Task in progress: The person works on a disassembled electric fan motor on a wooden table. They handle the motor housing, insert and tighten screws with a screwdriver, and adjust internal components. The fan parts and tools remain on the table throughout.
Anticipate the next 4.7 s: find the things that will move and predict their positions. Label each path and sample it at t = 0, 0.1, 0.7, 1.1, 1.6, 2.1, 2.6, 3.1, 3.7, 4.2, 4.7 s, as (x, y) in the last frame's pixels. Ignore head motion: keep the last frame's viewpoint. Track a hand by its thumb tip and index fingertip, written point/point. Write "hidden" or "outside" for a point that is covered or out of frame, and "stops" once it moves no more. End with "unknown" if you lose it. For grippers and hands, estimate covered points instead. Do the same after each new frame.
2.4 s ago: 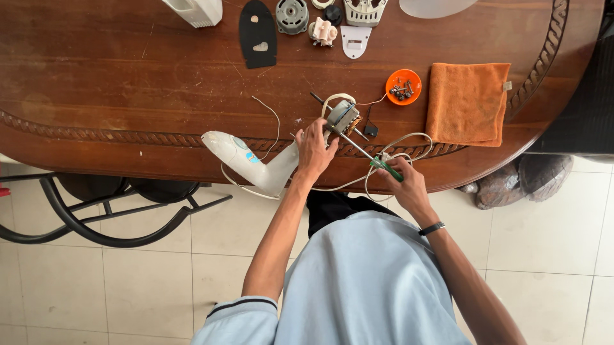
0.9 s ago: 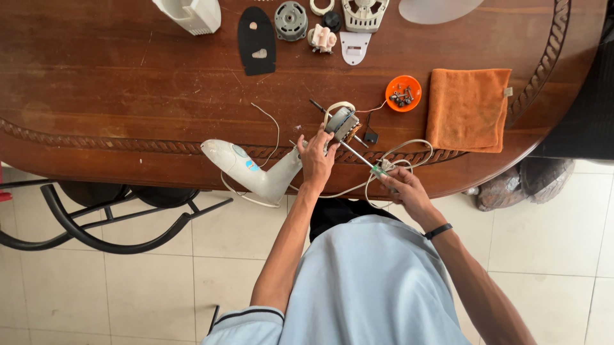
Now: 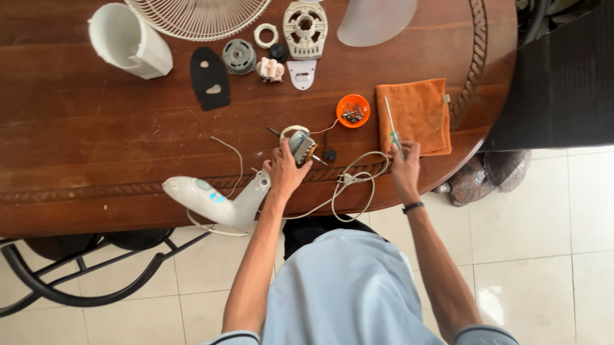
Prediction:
fan motor with copper windings: (301, 148) (301, 148) (298, 145) (293, 139) (281, 125) (286, 130) (287, 132) (281, 139) (287, 139) (283, 128) (275, 122)
white plastic fan stand: (219, 205) (219, 205) (217, 197) (201, 186) (186, 169) (185, 170) (185, 172) (183, 177) (191, 179) (191, 184) (179, 179)
small black capacitor on wires: (330, 154) (330, 154) (330, 154) hidden hidden hidden (327, 147) (320, 136) (290, 125) stops
left hand: (312, 163)/(285, 136) (311, 164)/(284, 137) (306, 160)/(285, 135) (294, 151)/(283, 133) (279, 121)/(280, 127) (278, 125)/(279, 130) (279, 128)/(275, 129) (276, 133)/(274, 129) (284, 135)/(278, 131) (277, 126)/(273, 124) (265, 121)/(264, 112)
right hand: (395, 144)/(401, 145) (395, 139)/(403, 139) (381, 146)/(392, 140) (315, 147)/(312, 149) (295, 113)/(292, 126) (304, 110)/(306, 104) (318, 104)/(313, 111) (318, 122)/(317, 116) (311, 147)/(314, 132) (288, 133)/(289, 130) (288, 126)/(282, 118)

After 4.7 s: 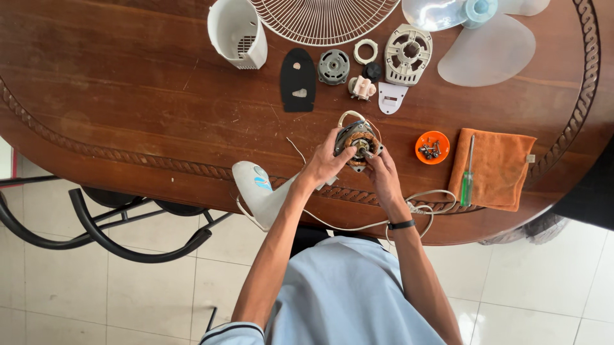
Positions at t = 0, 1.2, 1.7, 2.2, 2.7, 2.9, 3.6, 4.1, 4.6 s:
fan motor with copper windings: (359, 146) (333, 120) (302, 117) (298, 116) (301, 119) (302, 120) (345, 143) (353, 159) (354, 162)
white plastic fan stand: (265, 197) (242, 183) (216, 190) (217, 184) (219, 187) (219, 186) (256, 205) (268, 222) (270, 228)
round grey metal motor cover: (333, 66) (333, 66) (333, 66) (333, 66) (329, 71) (328, 70) (377, 133) (376, 169) (378, 173)
left hand: (355, 148)/(348, 130) (326, 115)/(324, 111) (296, 109)/(289, 109) (291, 106)/(286, 107) (295, 110)/(290, 110) (296, 115)/(291, 114) (343, 137)/(336, 136) (351, 153)/(348, 151) (351, 160)/(350, 157)
right hand: (372, 152)/(365, 140) (365, 129)/(355, 121) (344, 92)/(346, 85) (332, 88)/(338, 47) (326, 93)/(342, 58) (324, 91)/(343, 60) (369, 161)/(399, 122) (369, 193)/(402, 151) (367, 197)/(401, 155)

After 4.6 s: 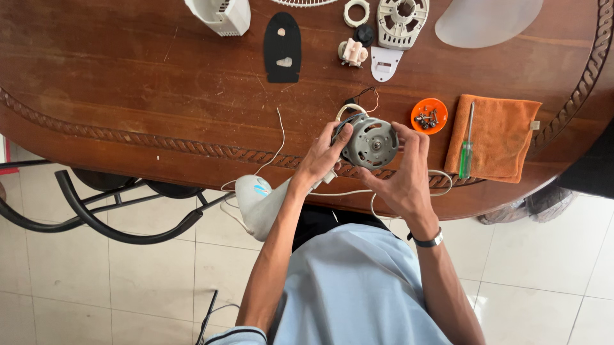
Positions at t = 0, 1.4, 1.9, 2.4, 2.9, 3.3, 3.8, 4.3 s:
fan motor with copper windings: (349, 134) (351, 137) (350, 136) (348, 138) (353, 139) (353, 138) (357, 140) (359, 144)
round grey metal motor cover: (372, 144) (372, 148) (370, 147) (373, 149) (373, 153) (370, 152) (378, 154) (378, 158)
left hand: (344, 131)/(346, 130) (367, 157)/(349, 123) (364, 152)/(353, 126) (366, 154)/(352, 127) (368, 155)/(353, 129) (364, 151)/(354, 132) (372, 156)/(359, 134) (375, 167)/(355, 138)
right hand: (362, 171)/(397, 124) (402, 113)/(372, 123) (398, 115)/(376, 124) (391, 121)/(375, 120) (384, 111)/(375, 128) (381, 111)/(375, 125) (401, 118)/(380, 124) (399, 134)/(388, 124)

